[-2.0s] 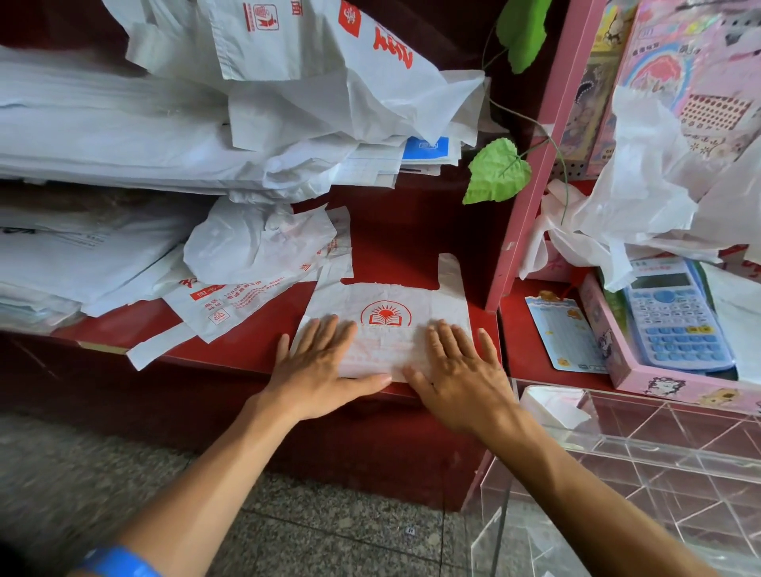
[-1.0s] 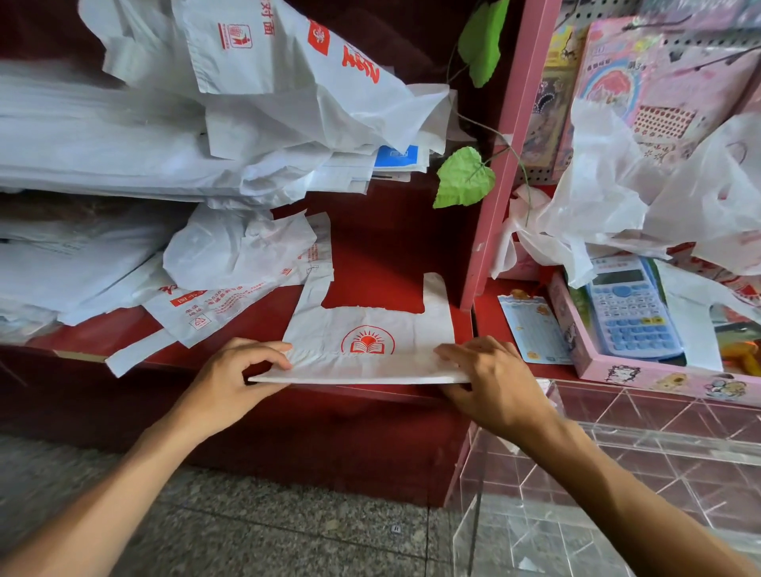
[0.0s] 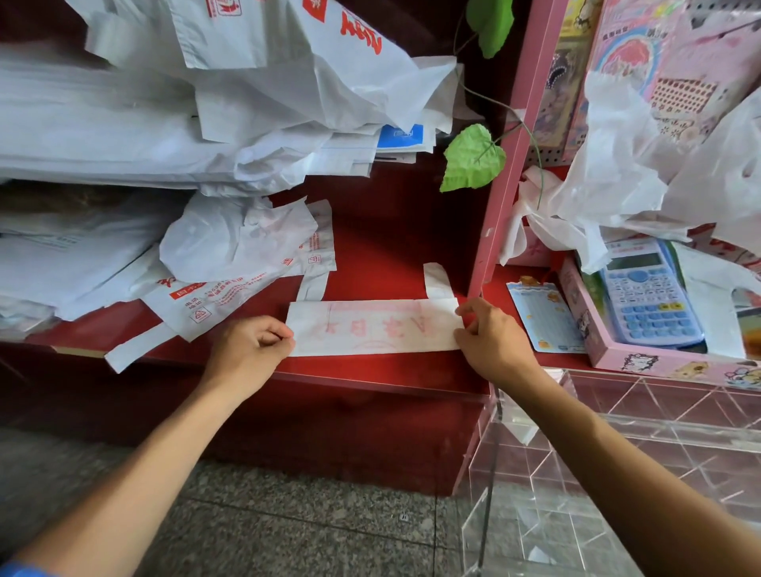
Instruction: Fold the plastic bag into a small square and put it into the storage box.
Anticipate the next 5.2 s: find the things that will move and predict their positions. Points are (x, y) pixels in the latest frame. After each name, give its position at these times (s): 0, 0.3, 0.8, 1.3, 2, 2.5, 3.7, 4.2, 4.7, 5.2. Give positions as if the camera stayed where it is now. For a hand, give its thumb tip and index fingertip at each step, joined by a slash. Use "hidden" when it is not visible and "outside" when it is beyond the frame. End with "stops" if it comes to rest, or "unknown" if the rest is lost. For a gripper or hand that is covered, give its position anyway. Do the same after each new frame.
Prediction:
white plastic bag with red logo: (375, 327) (373, 328) (376, 329) (371, 349) (372, 343) (368, 336) (351, 334) (380, 315) (381, 323) (373, 323)
left hand: (292, 343)/(295, 340) (297, 333)/(298, 334) (375, 347)/(345, 300) (324, 394)/(324, 321) (275, 354)/(275, 340) (285, 371)/(283, 346) (259, 328)/(277, 314) (363, 372)/(366, 349) (357, 387)/(368, 361) (357, 366)/(361, 358)
right hand: (460, 331)/(455, 312) (453, 322)/(461, 311) (405, 332)/(412, 302) (405, 375)/(435, 316) (459, 342)/(472, 360) (445, 341)/(442, 326) (454, 321)/(460, 289) (398, 386)/(389, 334) (403, 393)/(397, 357) (408, 352)/(399, 358)

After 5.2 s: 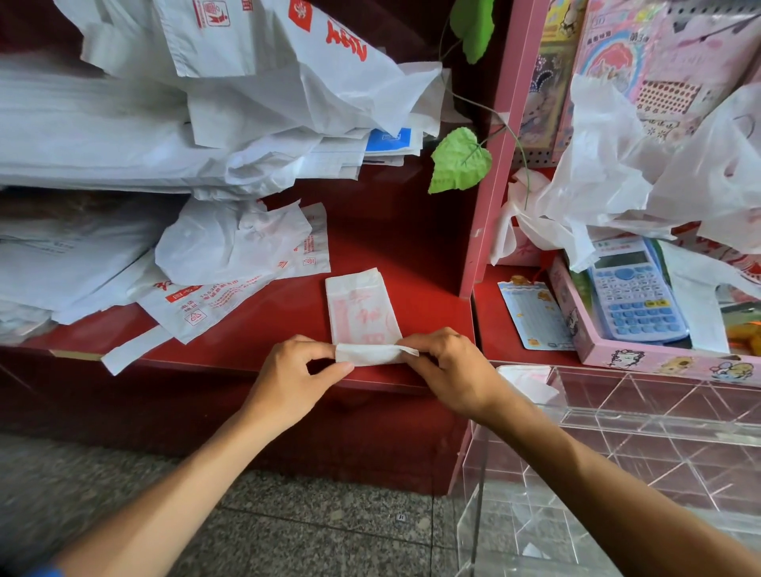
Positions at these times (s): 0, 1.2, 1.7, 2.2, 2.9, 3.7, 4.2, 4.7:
white plastic bag with red logo: (365, 322) (379, 330) (381, 336) (379, 340) (376, 353) (381, 350) (421, 363) (538, 375)
left hand: (350, 365)/(353, 357) (349, 357)/(354, 340) (341, 375)/(350, 357) (350, 354)/(345, 337) (346, 395)/(369, 344) (345, 349)/(350, 312) (413, 365)/(435, 371) (491, 382)/(498, 318)
right hand: (399, 351)/(391, 357) (402, 353)/(399, 349) (398, 365)/(411, 368) (410, 357)/(412, 333) (401, 396)/(392, 351) (405, 345)/(409, 312) (442, 365)/(451, 380) (578, 372)/(569, 366)

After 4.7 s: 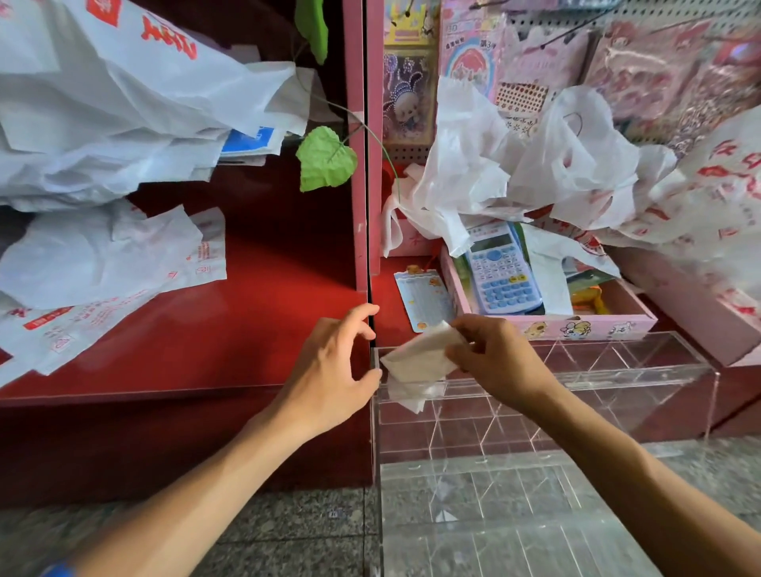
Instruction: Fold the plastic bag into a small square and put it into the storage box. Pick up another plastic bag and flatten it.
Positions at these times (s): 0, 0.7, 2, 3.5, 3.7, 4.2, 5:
white plastic bag with red logo: (422, 356) (418, 379) (401, 381) stops
white plastic bag with red logo: (97, 256) (97, 256) (97, 256) (284, 278) (282, 289) (290, 288) (284, 287)
white plastic bag with red lettering: (77, 321) (77, 321) (77, 321) (135, 329) (126, 310) (41, 299) (16, 286)
left hand: (375, 368)/(377, 307) (395, 376)/(399, 352) (126, 374)/(96, 342) (248, 397)/(278, 359) (238, 382)/(247, 355) (132, 350)/(103, 330) (254, 344)/(264, 327)
right hand: (451, 348)/(442, 344) (428, 364)/(429, 366) (239, 410)/(230, 347) (279, 352)/(264, 336) (291, 353)/(291, 353) (317, 349)/(312, 339) (310, 382)/(291, 335)

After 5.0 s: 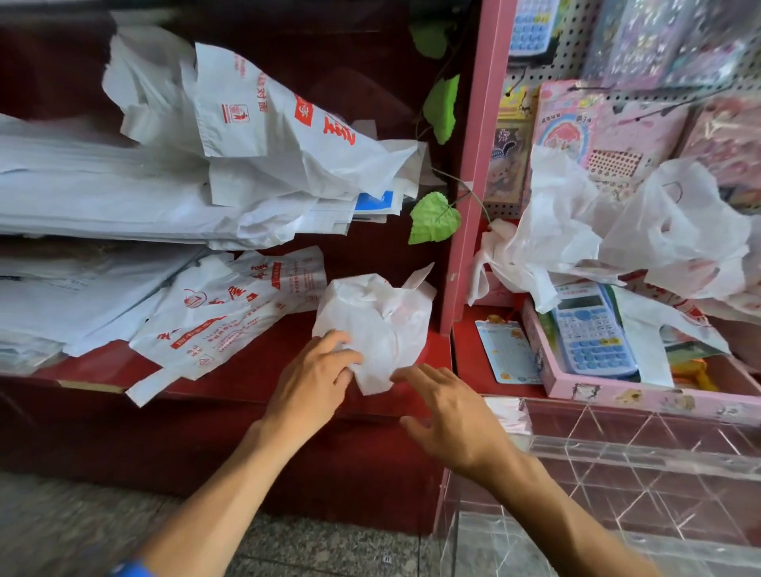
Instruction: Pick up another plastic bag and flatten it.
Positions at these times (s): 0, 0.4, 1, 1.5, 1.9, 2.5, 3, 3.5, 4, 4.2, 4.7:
white plastic bag with red logo: (373, 325) (406, 346) (422, 397) (421, 394) (398, 418) (354, 377) (401, 381) (436, 388) (448, 389) (447, 398) (424, 398)
left hand: (355, 375)/(366, 360) (404, 328)/(392, 318) (333, 309)/(343, 306) (374, 337)/(360, 309) (398, 385)/(395, 368) (313, 300)/(347, 314) (261, 310)/(259, 293) (300, 384)/(317, 335) (326, 372)/(324, 365) (269, 336)/(267, 338) (237, 330)/(226, 324)
right hand: (405, 417)/(391, 371) (448, 332)/(449, 347) (498, 310)/(508, 329) (481, 323)/(462, 332) (460, 332)/(450, 328) (400, 402)/(405, 330) (501, 309)/(497, 323) (519, 311)/(515, 322) (523, 314)/(521, 324) (527, 314)/(523, 324) (519, 316)/(503, 336)

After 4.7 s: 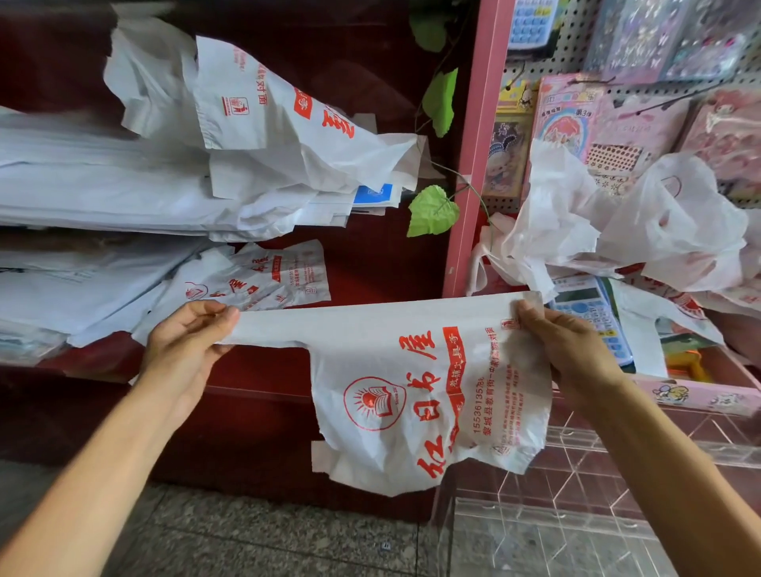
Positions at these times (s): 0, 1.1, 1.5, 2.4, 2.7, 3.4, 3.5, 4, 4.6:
white plastic bag with red logo: (422, 387) (368, 411) (414, 466) (424, 430) (465, 419) (481, 413) (485, 411) (465, 425) (425, 458)
left hand: (238, 320)/(227, 313) (290, 327)/(296, 330) (315, 330)/(318, 314) (322, 335)/(338, 339) (323, 324)/(340, 329) (360, 445)/(355, 443) (346, 420)/(332, 431) (303, 394)/(296, 371) (358, 378)/(351, 384)
right hand: (515, 306)/(500, 326) (454, 357)/(437, 345) (437, 339)/(428, 344) (516, 266)/(525, 294) (535, 280)/(545, 312) (554, 280)/(551, 311) (557, 280)/(550, 312) (510, 290)/(513, 313) (442, 387)/(427, 344)

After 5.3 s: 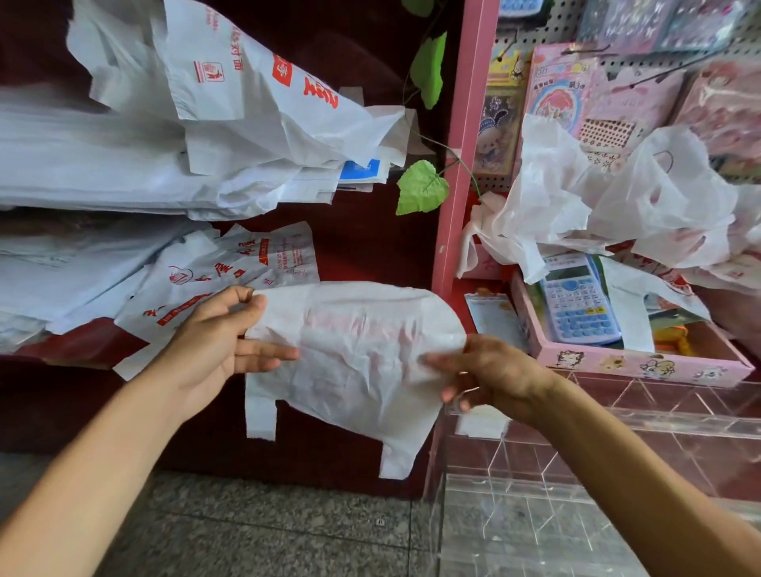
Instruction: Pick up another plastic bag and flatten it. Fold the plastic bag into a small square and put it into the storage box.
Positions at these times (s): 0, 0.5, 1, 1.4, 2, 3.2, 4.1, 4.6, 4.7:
white plastic bag with red logo: (357, 357) (340, 318) (335, 386) (340, 380) (334, 363) (323, 379) (330, 348) (332, 322) (334, 324)
left hand: (265, 294)/(272, 302) (231, 279)/(252, 279) (277, 373)/(287, 344) (276, 364)/(283, 326) (275, 344)/(287, 307) (246, 325)/(244, 287) (323, 367)/(308, 332) (294, 384)/(312, 339) (271, 371)/(291, 348)
right hand: (428, 360)/(422, 358) (409, 355)/(401, 343) (406, 376)/(394, 357) (410, 393)/(379, 359) (386, 415)/(379, 348) (387, 420)/(383, 364) (379, 414)/(383, 342) (403, 364)/(400, 364) (414, 358)/(411, 367)

